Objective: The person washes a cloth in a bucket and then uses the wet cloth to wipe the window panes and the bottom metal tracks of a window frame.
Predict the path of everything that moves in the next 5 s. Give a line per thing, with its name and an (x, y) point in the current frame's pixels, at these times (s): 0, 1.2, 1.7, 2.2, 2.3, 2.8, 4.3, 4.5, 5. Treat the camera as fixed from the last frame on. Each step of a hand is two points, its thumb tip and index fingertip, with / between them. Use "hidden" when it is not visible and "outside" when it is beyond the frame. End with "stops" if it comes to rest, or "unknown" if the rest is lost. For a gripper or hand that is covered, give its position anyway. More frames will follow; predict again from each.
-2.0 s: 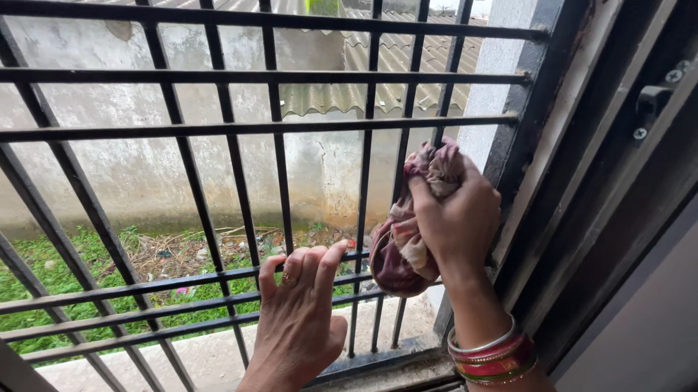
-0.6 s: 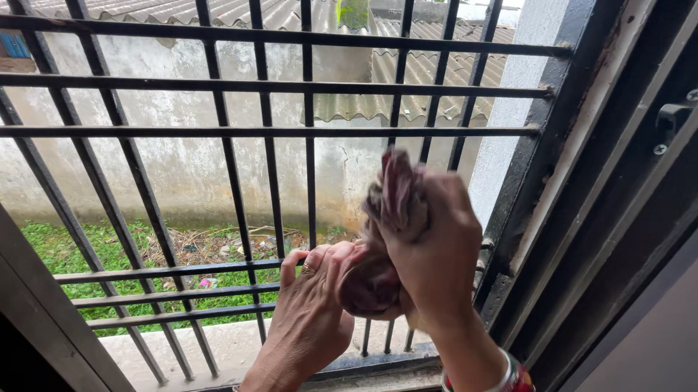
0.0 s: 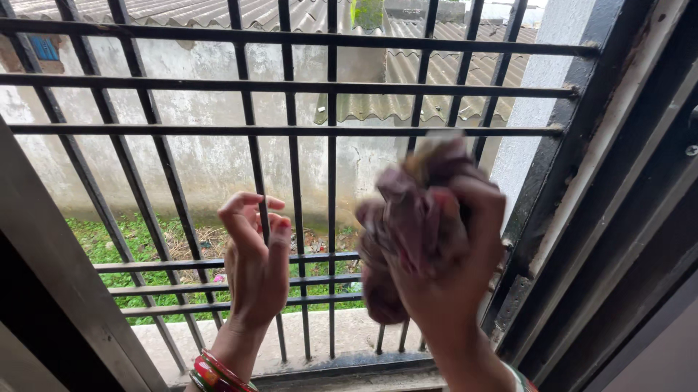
maroon and beige cloth: (412, 218) (288, 240) (272, 227) (282, 267) (282, 234) (472, 257) (478, 272) (403, 284) (451, 342)
left hand: (277, 218)/(257, 200) (230, 222)/(248, 187) (183, 203)/(229, 175) (200, 206)/(255, 189) (192, 200)/(253, 181) (305, 249)/(292, 252) (290, 236)/(281, 260) stops
right hand: (384, 224)/(423, 192) (254, 271)/(240, 233) (252, 246)/(239, 221) (271, 302)/(264, 268) (260, 298)/(255, 254) (419, 267)/(452, 249) (421, 290)/(449, 262) (387, 318)/(395, 288) (436, 343)/(460, 312)

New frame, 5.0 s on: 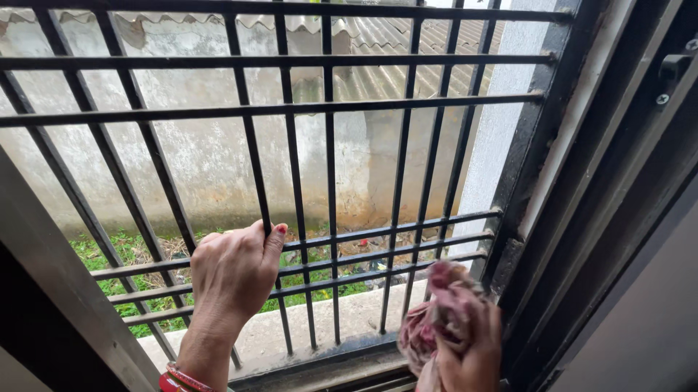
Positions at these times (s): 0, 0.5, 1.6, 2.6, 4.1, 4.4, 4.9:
maroon and beige cloth: (445, 314) (457, 270) (467, 271) (453, 290) (462, 240) (446, 278) (445, 278)
left hand: (279, 225)/(267, 253) (279, 234)/(267, 260) (273, 237)/(259, 259) (266, 240)/(253, 254) (307, 338)/(296, 311) (276, 333)/(251, 294) (267, 344)/(257, 293)
right hand: (431, 317)/(450, 284) (429, 281)/(461, 258) (454, 285)/(480, 252) (459, 307)/(472, 270) (452, 262)/(475, 222) (452, 279)/(471, 237) (460, 276)/(476, 236)

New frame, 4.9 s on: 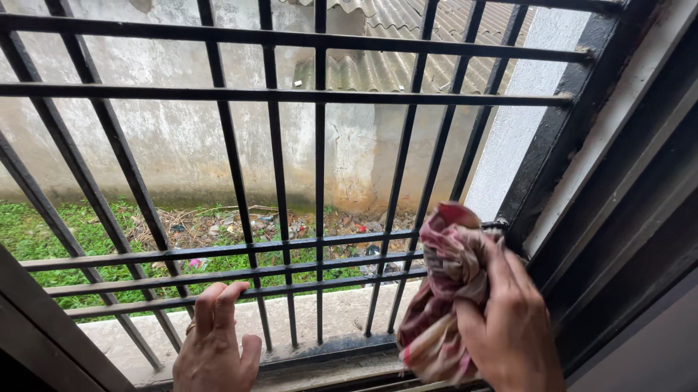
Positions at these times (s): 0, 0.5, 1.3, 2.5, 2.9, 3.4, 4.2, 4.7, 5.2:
maroon and beige cloth: (447, 281) (480, 203) (457, 292) (429, 300) (421, 305) (404, 324) (412, 319) (406, 316) (406, 314)
left hand: (248, 335)/(240, 280) (242, 339)/(242, 284) (240, 336)/(244, 279) (245, 340)/(240, 285) (243, 342)/(236, 287) (362, 346)/(356, 306) (404, 350)/(396, 303) (401, 343)/(393, 298) (410, 359)/(399, 301)
right hand: (464, 281)/(486, 237) (463, 236)/(502, 197) (455, 306)/(468, 295) (418, 289)/(430, 286) (418, 302)/(429, 290) (388, 322)/(407, 315) (431, 325)/(414, 321) (413, 331)/(401, 317) (414, 329)/(399, 323)

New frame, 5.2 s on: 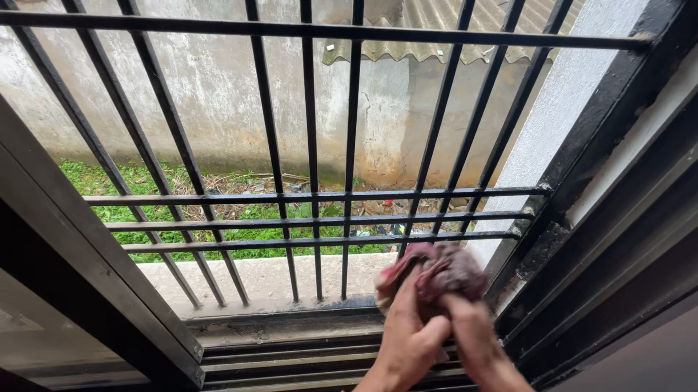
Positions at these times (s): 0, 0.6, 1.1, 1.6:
maroon and beige cloth: (434, 277) (408, 283) (408, 283) (400, 283)
left hand: (436, 317)/(428, 262) (401, 304)/(403, 263) (398, 311)/(381, 262) (382, 313)/(365, 271)
right hand: (441, 292)/(426, 286) (393, 292)/(386, 278) (405, 298)/(403, 278) (392, 296)/(406, 275)

